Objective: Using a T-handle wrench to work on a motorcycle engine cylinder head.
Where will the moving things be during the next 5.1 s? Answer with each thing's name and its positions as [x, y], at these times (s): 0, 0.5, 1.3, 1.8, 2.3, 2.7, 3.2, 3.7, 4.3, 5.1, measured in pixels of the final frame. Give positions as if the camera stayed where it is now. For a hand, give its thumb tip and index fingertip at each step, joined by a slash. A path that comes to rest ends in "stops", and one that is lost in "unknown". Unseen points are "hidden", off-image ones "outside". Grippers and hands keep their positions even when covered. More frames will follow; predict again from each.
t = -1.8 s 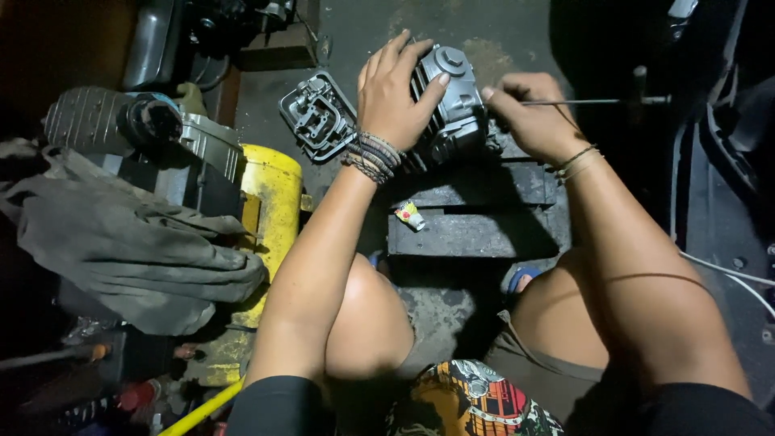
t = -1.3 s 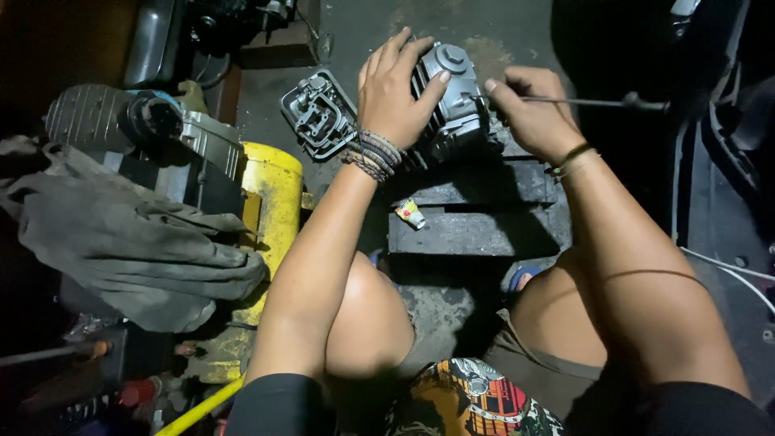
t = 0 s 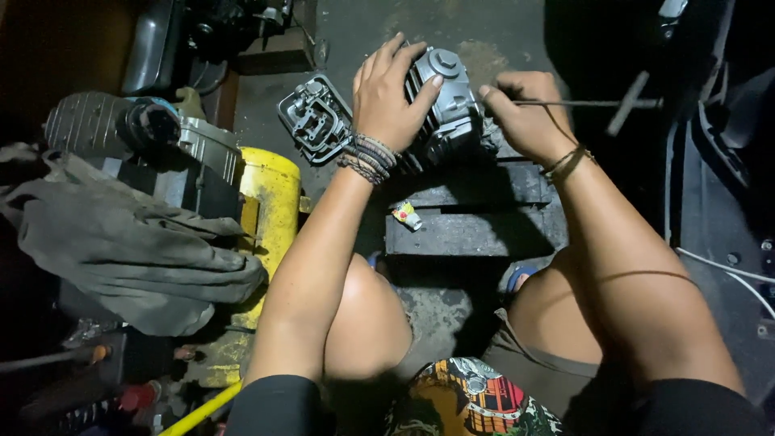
metal T-handle wrench: [576, 103] [571, 110] [578, 103] [560, 132] [561, 127] [544, 144] [563, 134] [554, 137] [552, 137] [547, 145]
right hand: [489, 92]/[500, 112] [486, 98]/[493, 115] [482, 99]/[488, 121] [476, 105]/[489, 126] [481, 101]/[496, 122] [474, 107]/[483, 126] [482, 106]/[495, 127] [475, 108]/[485, 129] [474, 103]/[486, 125] [472, 109]/[487, 134]

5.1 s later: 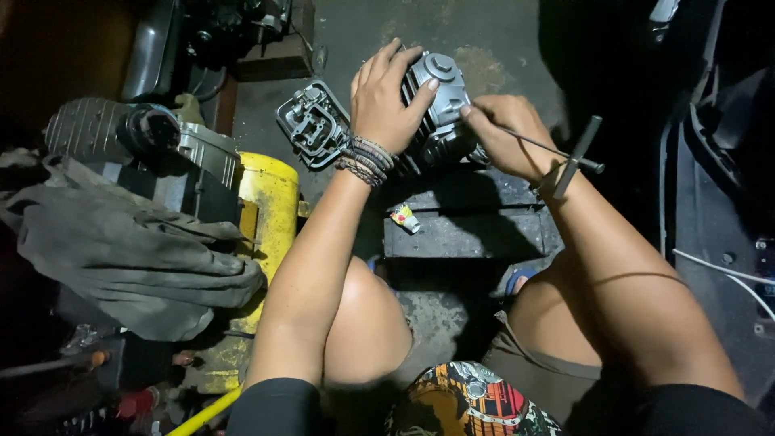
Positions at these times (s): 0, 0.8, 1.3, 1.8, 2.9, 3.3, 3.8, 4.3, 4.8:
metal T-handle wrench: [542, 147] [556, 139] [556, 136] [557, 132] [563, 135] [536, 133] [561, 130] [558, 135] [560, 137]
right hand: [469, 111]/[483, 136] [475, 109]/[484, 134] [483, 105]/[490, 130] [476, 110]/[477, 135] [479, 106]/[484, 135] [483, 101]/[491, 125] [478, 108]/[487, 136] [483, 104]/[485, 126] [480, 110]/[491, 134]

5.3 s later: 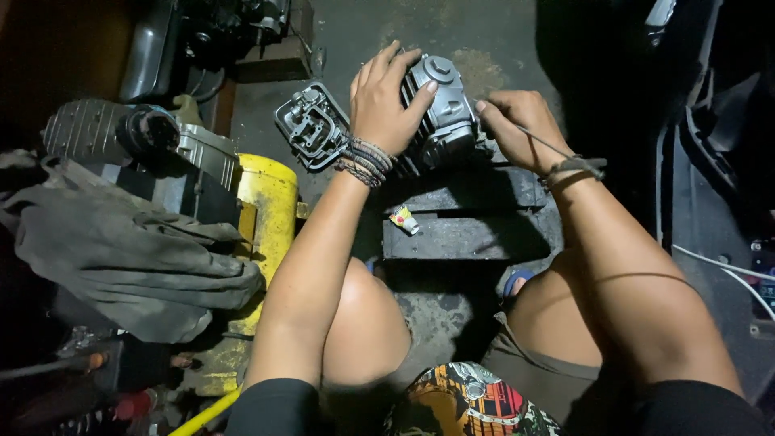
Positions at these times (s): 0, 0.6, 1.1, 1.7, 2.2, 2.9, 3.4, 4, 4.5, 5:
metal T-handle wrench: [546, 143] [541, 149] [534, 153] [522, 152] [542, 136] [550, 130] [551, 117] [552, 118] [545, 129] [540, 129]
right hand: [483, 106]/[496, 130] [476, 112]/[488, 131] [462, 116]/[476, 137] [455, 117]/[473, 144] [469, 105]/[473, 134] [472, 115]/[481, 140] [472, 113]/[476, 136] [473, 110]/[484, 137] [468, 114]/[471, 139] [469, 113]/[472, 137]

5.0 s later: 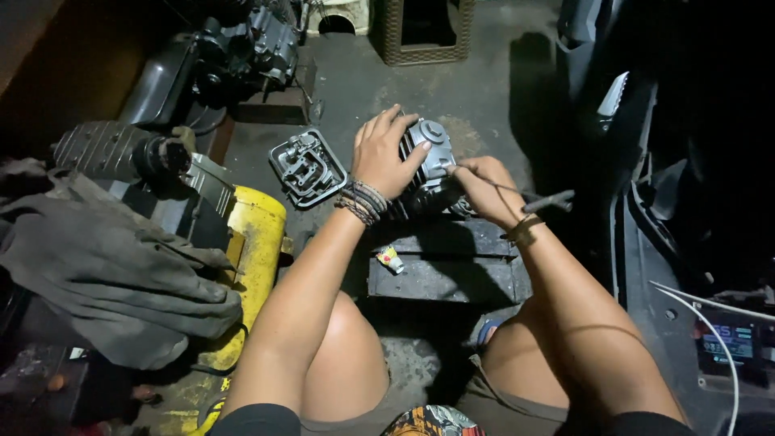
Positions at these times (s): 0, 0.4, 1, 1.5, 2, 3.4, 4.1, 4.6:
metal T-handle wrench: [515, 190] [526, 174] [530, 173] [523, 184] [522, 186] [525, 170] [547, 175] [531, 185]
right hand: [455, 171]/[456, 191] [458, 165]/[466, 186] [466, 166]/[471, 185] [462, 171]/[469, 190] [461, 168]/[469, 190] [460, 167]/[467, 186] [468, 165]/[476, 182] [459, 166]/[463, 188]

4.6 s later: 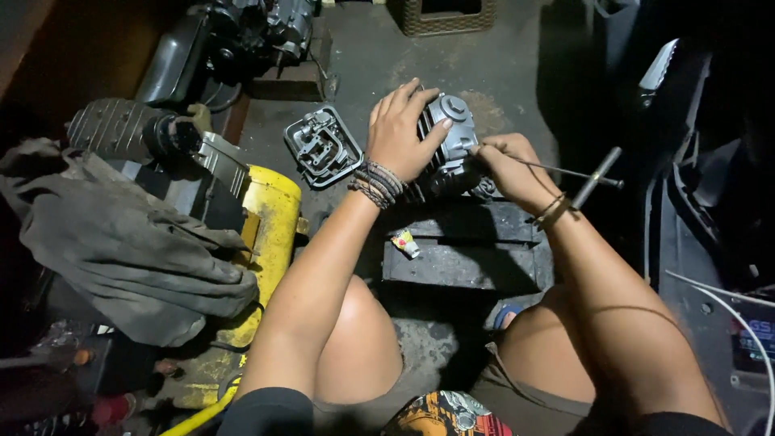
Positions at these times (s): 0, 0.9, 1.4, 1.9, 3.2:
metal T-handle wrench: [558, 170] [555, 159] [549, 174] [531, 188] [521, 201]
right hand: [480, 149]/[483, 172] [479, 142]/[480, 164] [477, 145]/[481, 166] [486, 138]/[496, 156] [472, 152]/[478, 166]

